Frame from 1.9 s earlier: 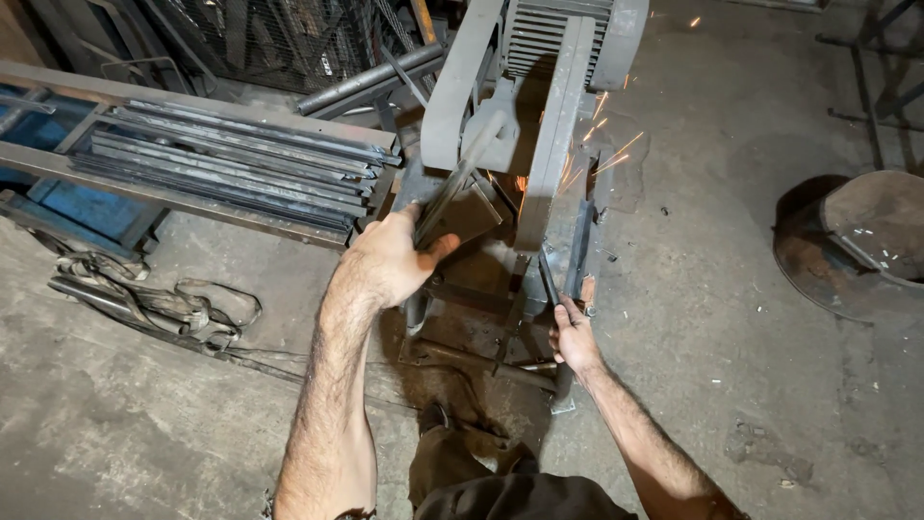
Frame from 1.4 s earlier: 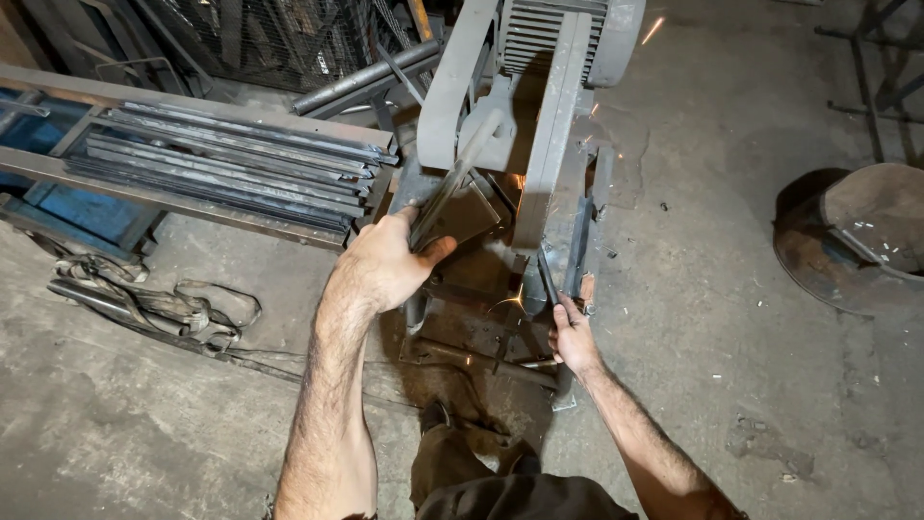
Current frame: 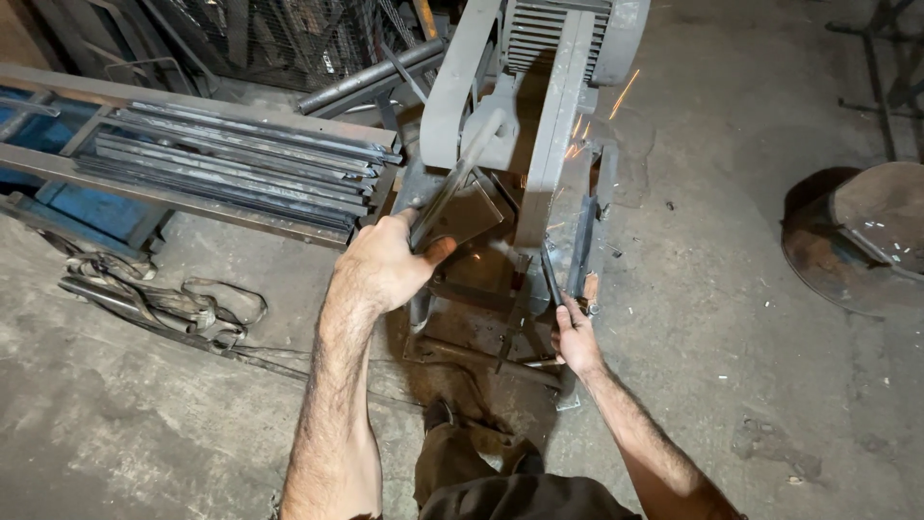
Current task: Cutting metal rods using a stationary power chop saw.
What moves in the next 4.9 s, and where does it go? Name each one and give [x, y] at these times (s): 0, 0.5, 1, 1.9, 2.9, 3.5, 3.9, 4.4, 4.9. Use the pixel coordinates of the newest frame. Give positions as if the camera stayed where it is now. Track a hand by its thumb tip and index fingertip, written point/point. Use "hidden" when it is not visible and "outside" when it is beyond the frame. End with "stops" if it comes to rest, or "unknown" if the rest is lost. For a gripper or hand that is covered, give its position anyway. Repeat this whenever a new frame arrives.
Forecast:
left hand: [454, 246]/[418, 215] [455, 246]/[419, 221] [453, 248]/[417, 223] [454, 248]/[421, 226] [436, 251]/[412, 232] [430, 252]/[413, 245] stops
right hand: [559, 309]/[558, 293] [559, 308]/[558, 292] [561, 307]/[559, 295] [562, 297]/[554, 317] [553, 312]/[560, 299] [553, 307]/[550, 297] [553, 301]/[550, 291] [551, 295]/[549, 283] [552, 296]/[552, 283]

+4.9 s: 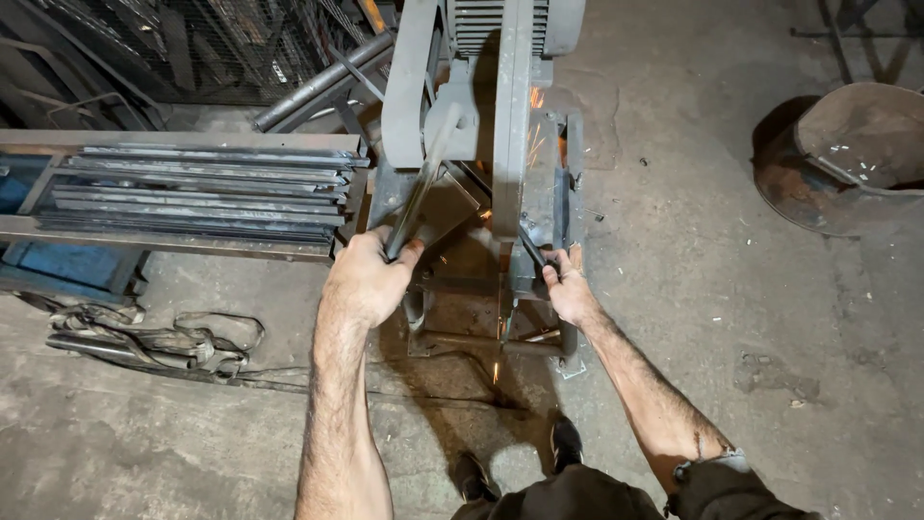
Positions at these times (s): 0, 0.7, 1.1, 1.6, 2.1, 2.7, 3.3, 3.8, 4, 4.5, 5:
grey chop saw head with lever handle: [459, 116] [455, 115] [458, 114] [458, 114] [460, 114] [460, 116] [455, 116] [454, 115] [455, 114] [448, 119] [438, 121]

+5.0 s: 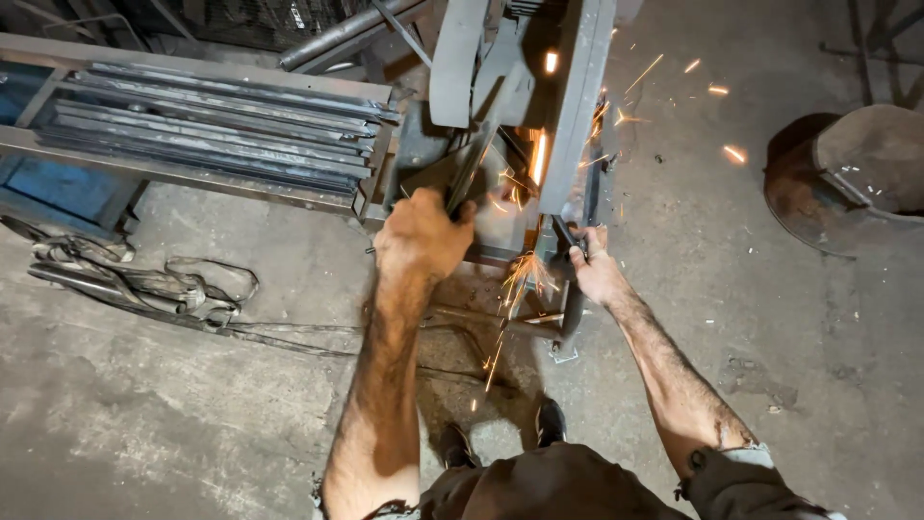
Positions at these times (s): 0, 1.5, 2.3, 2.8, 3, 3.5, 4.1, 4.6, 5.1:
grey chop saw head with lever handle: [505, 81] [510, 81] [517, 79] stops

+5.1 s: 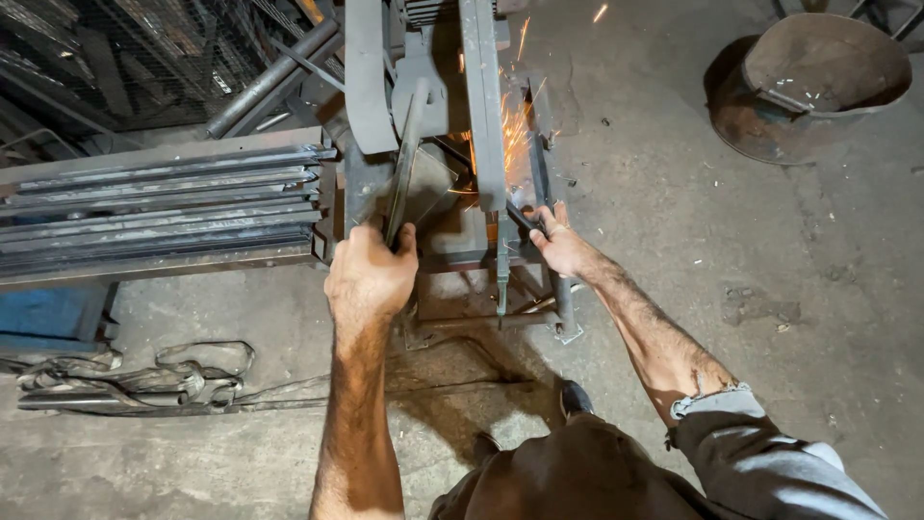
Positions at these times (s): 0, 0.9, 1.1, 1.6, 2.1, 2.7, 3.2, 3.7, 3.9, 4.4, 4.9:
left hand: [410, 229]/[377, 242] [413, 227]/[381, 245] [412, 227]/[379, 242] [411, 229]/[378, 246] [412, 227]/[379, 244] [413, 229]/[383, 249] [413, 226]/[384, 250] [416, 227]/[381, 244] [415, 228]/[380, 243] [416, 226]/[395, 258] [415, 229]/[383, 245]

